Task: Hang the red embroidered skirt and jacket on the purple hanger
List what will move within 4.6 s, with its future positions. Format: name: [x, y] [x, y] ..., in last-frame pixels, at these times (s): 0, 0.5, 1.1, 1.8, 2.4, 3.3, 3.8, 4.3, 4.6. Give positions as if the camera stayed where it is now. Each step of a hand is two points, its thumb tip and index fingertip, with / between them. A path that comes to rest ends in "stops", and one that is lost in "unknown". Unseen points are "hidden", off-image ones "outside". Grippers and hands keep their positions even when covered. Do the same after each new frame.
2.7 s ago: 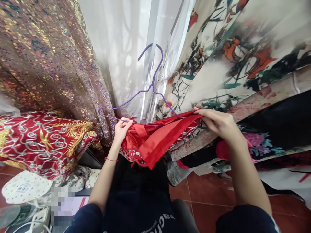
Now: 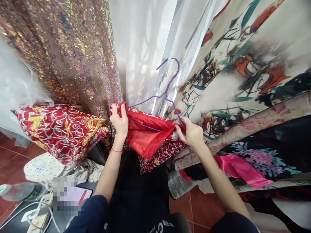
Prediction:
red embroidered skirt: [148, 137] [150, 136] [153, 133] [147, 136] [146, 135] [142, 127] [136, 125] [136, 124] [134, 121]
purple wire hanger: [161, 104] [160, 101] [162, 95] stops
left hand: [122, 105]/[122, 106] [113, 96]/[115, 98] [111, 85]/[115, 85] [118, 99]/[125, 100] [126, 103]/[124, 102] [129, 106]/[124, 106] [129, 102]/[119, 104] [129, 105]/[120, 105] [129, 104]/[121, 108]
right hand: [176, 126]/[178, 118] [185, 133]/[183, 135] [195, 108]/[194, 108] [135, 106]/[134, 109] [134, 105]/[134, 106] [134, 104]/[134, 106] [132, 104]/[127, 106] [122, 76]/[124, 72] [139, 105]/[135, 103]

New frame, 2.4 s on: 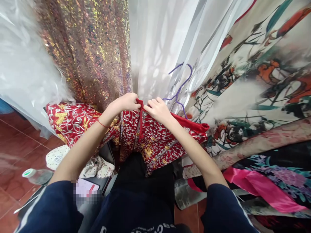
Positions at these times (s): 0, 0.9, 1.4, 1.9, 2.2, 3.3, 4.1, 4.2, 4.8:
red embroidered skirt: [155, 137] [152, 129] [146, 126] [147, 125] [145, 123] [152, 125] [150, 124] [151, 124] [155, 127]
left hand: [138, 105]/[136, 104] [141, 108]/[136, 107] [141, 104]/[132, 106] [141, 107]/[132, 107] [140, 106]/[133, 109] [142, 101]/[136, 105] [142, 101]/[144, 100] stops
right hand: [145, 107]/[145, 108] [145, 106]/[145, 108] [144, 106]/[138, 108] [137, 80]/[139, 76] [151, 107]/[147, 105] [187, 122]/[189, 126] [193, 118]/[194, 117] [181, 127]/[180, 126] [133, 129]/[133, 131]

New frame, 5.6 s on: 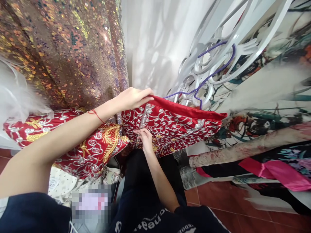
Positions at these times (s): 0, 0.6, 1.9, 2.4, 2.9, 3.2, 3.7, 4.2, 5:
right hand: [139, 130]/[139, 132] [138, 129]/[137, 131] [136, 129]/[135, 131] [138, 123]/[137, 127] [139, 124]/[138, 123] [141, 122]/[138, 124] [138, 122]/[136, 129] [138, 122]/[139, 123] [138, 122]/[139, 124]

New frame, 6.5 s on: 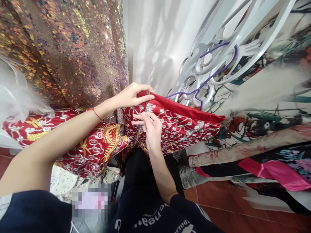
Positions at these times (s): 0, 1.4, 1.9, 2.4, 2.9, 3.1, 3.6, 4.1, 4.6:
red embroidered skirt: [168, 127] [183, 142] [177, 136] [177, 137] [178, 132] [176, 133] [175, 133] [176, 134] [179, 135]
left hand: [153, 98]/[152, 98] [153, 116]/[153, 113] [149, 156]/[153, 152] [150, 154]/[148, 149] [145, 139]/[143, 131] [143, 130]/[139, 123] [147, 125]/[144, 118] [141, 122]/[144, 122] [148, 129]/[144, 132]
right hand: [143, 111]/[140, 115] [155, 122]/[152, 123] [149, 128]/[150, 117] [158, 125]/[153, 125] [162, 139]/[156, 145] [149, 144]/[148, 150] [150, 135]/[148, 130] [154, 129]/[152, 131] [151, 152]/[154, 157]

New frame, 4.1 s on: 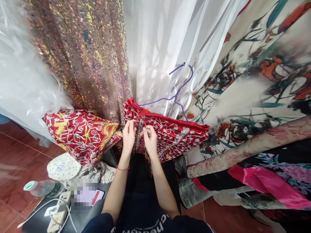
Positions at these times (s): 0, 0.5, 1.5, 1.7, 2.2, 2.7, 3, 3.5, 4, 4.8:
red embroidered skirt: [163, 135] [164, 135] [163, 136] [163, 137] [164, 135] [165, 136] [161, 139] [158, 138] [160, 136] [158, 140]
left hand: [133, 121]/[137, 122] [138, 127]/[136, 130] [139, 136]/[137, 142] [139, 137]/[138, 142] [138, 128]/[137, 127] [138, 126]/[138, 121] [128, 115]/[128, 119] [122, 105]/[124, 106] [132, 115]/[135, 119] [144, 127]/[141, 126]
right hand: [144, 129]/[143, 131] [137, 145]/[140, 150] [136, 126]/[138, 127] [136, 128]/[139, 128] [143, 130]/[141, 128] unknown

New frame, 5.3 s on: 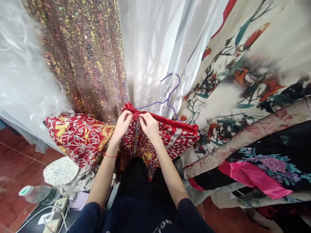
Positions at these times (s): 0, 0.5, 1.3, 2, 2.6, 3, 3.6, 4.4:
red embroidered skirt: [154, 139] [152, 141] [155, 139] [153, 136] [161, 135] [160, 137] [153, 142] [148, 141]
left hand: [133, 115]/[132, 117] [123, 108]/[125, 109] [131, 111]/[136, 107] [127, 109]/[132, 107] [133, 106]/[134, 106] [136, 111]/[134, 106] [132, 117]/[139, 114] unknown
right hand: [141, 117]/[138, 116] [149, 118]/[146, 119] [176, 124]/[178, 123] [190, 125]/[188, 126] [209, 123]/[208, 124] [193, 128]/[200, 125] [151, 123]/[150, 117] [91, 155]/[80, 152]

